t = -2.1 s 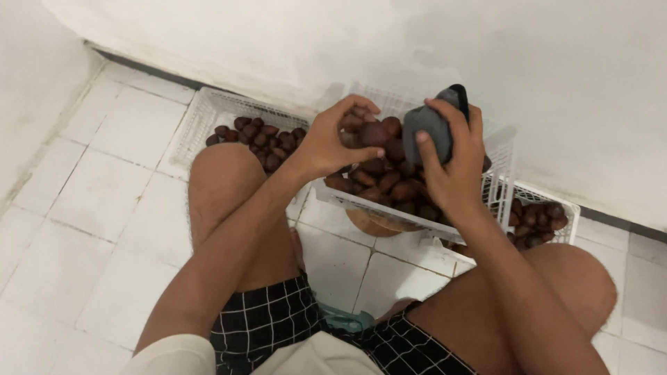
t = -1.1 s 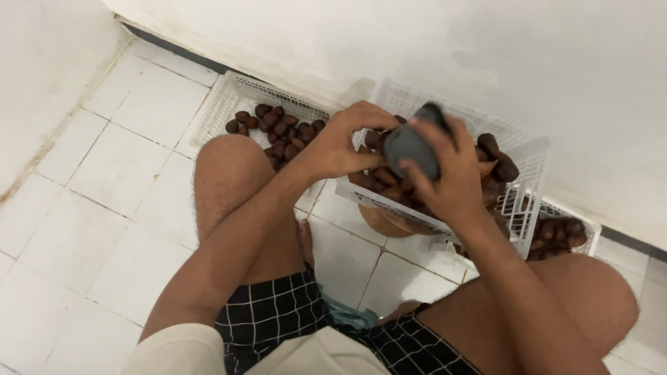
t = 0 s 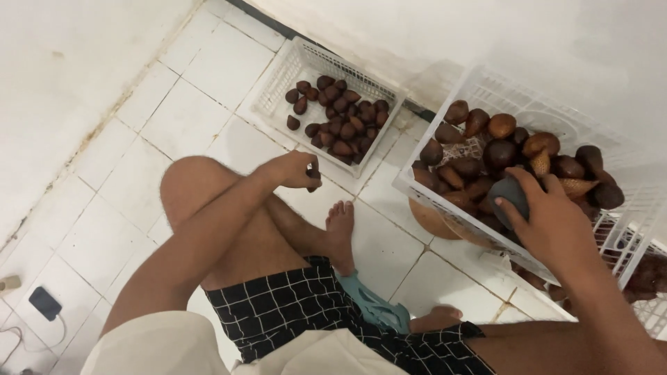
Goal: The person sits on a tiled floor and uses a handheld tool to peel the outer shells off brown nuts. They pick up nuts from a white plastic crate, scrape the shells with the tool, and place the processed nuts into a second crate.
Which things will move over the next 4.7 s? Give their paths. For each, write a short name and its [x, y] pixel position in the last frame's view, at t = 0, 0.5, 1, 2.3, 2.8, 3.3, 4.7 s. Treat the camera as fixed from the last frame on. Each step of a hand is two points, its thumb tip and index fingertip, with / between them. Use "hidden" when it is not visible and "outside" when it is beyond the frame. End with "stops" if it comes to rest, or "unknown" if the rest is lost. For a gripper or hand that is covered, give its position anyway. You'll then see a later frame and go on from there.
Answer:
gray and black scrubbing pad: [508, 200] [501, 200] [517, 207] [607, 196] [616, 197] [641, 219] [621, 200]
dark brown salak fruit: [313, 173] [329, 141] [303, 99] hidden hidden hidden hidden
reddish-brown pointed salak fruit: hidden hidden hidden hidden [509, 188] [562, 187] [556, 197]
left hand: [317, 184]/[313, 181] [339, 149]/[331, 162] [309, 119]/[308, 101] [495, 210]/[502, 192] [503, 205]/[520, 182] [570, 210]/[581, 170] [556, 225]/[560, 173]
right hand: [501, 199]/[510, 168] [495, 201]/[505, 172] [507, 209]/[519, 178] [581, 210]/[628, 185] [586, 207]/[646, 175] outside/[650, 173] [607, 199]/[631, 171]

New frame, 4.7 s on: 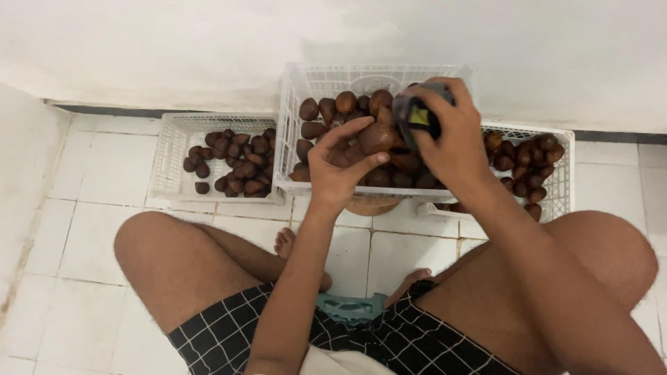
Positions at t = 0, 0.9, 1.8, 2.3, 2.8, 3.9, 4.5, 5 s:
gray and black scrubbing pad: [419, 115] [385, 151] [415, 114] [405, 126] [409, 124] [401, 137] [396, 143] [413, 124]
reddish-brown pointed salak fruit: [376, 138] [356, 145] [374, 137] [370, 139] [366, 138] [364, 140] [360, 145] [371, 143]
left hand: [389, 158]/[368, 118] [361, 130]/[368, 111] [360, 134]/[375, 120] [387, 158]/[369, 121] [380, 155]/[362, 118] [379, 148]/[367, 117] [382, 159]/[367, 116] [374, 155]/[364, 122]
right hand: [414, 119]/[407, 91] [387, 151]/[365, 138] [421, 133]/[397, 90] [392, 133]/[385, 103] [394, 120]/[392, 94] [389, 139]/[380, 116] [392, 146]/[375, 124] [401, 119]/[395, 96]

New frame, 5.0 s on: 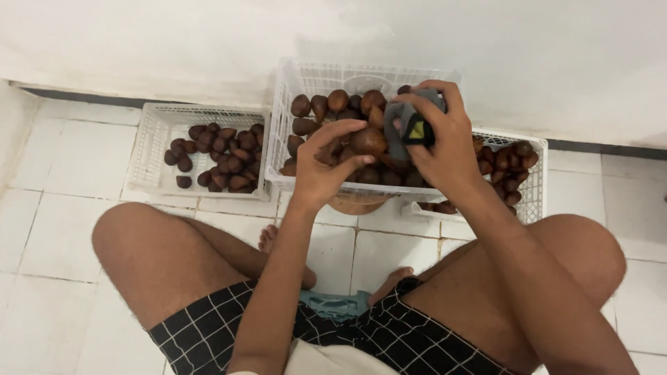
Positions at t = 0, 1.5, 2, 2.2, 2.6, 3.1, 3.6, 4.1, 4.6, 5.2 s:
gray and black scrubbing pad: [411, 125] [400, 131] [404, 136] [419, 124] [403, 131] [410, 131] [421, 115] [398, 128] [397, 135] [409, 128]
reddish-brown pointed salak fruit: [368, 142] [377, 144] [373, 142] [376, 134] [382, 140] [369, 136] [378, 145] [364, 137] [360, 140] [369, 143]
left hand: [371, 154]/[363, 121] [382, 151]/[378, 129] [377, 153]/[373, 130] [382, 145]/[370, 123] [382, 152]/[382, 126] [378, 147]/[365, 126] [372, 143]/[385, 127] [372, 150]/[365, 120] [375, 152]/[364, 117] [378, 155]/[368, 124]
right hand: [399, 120]/[394, 97] [370, 148]/[374, 119] [386, 143]/[388, 123] [391, 115]/[412, 107] [362, 143]/[376, 124] [390, 134]/[392, 119] [413, 105]/[417, 97] [387, 143]/[406, 92] [388, 145]/[379, 129] [406, 120]/[395, 105]

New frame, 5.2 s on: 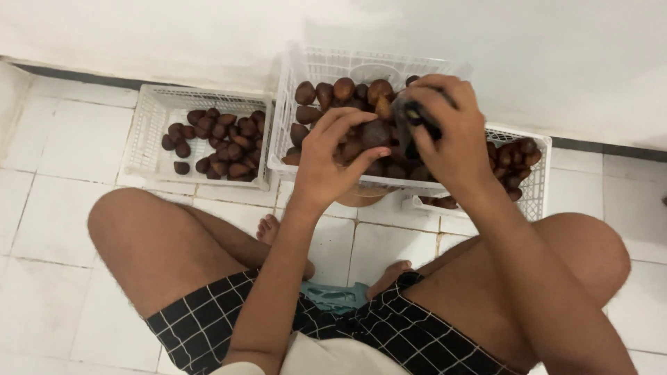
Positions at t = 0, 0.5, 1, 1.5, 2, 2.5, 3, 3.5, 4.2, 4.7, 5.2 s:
gray and black scrubbing pad: [417, 120] [391, 152] [417, 124] [398, 135] [400, 125] [404, 114] [397, 113] [376, 134] [377, 127] [418, 102] [405, 126]
reddish-brown pointed salak fruit: [375, 134] [361, 138] [371, 137] [368, 142] [355, 128] [358, 125] [359, 126] [344, 136] [342, 129] [340, 123] [296, 125]
left hand: [384, 146]/[375, 114] [371, 151]/[377, 116] [372, 144]/[370, 118] [369, 149]/[365, 120] [352, 134]/[346, 103] [355, 131]/[351, 102] [354, 132]/[352, 106] [346, 129]/[352, 105] [354, 131]/[365, 112] [326, 129]/[329, 152] [290, 134]/[302, 121]
right hand: [414, 111]/[404, 95] [390, 154]/[372, 142] [415, 112]/[411, 95] [399, 131]/[387, 106] [401, 109]/[397, 93] [411, 108]/[408, 87] [407, 121]/[375, 95] [382, 135]/[352, 131] [362, 139]/[372, 99] [428, 129]/[403, 87] [410, 117]/[403, 105]

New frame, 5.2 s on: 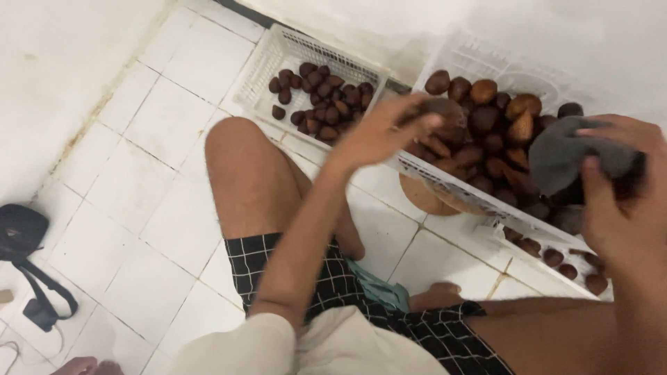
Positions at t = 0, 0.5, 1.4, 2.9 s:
gray and black scrubbing pad: [578, 158] [498, 180] [498, 181] [574, 195]
reddish-brown pointed salak fruit: [442, 114] [307, 104] hidden hidden
left hand: [436, 120]/[447, 111] [307, 90]/[303, 114] [292, 108]/[300, 111] [473, 137]/[498, 114]
right hand: [592, 151]/[587, 135] [506, 193]/[482, 164] [510, 192]/[487, 165] [572, 215]/[597, 164]

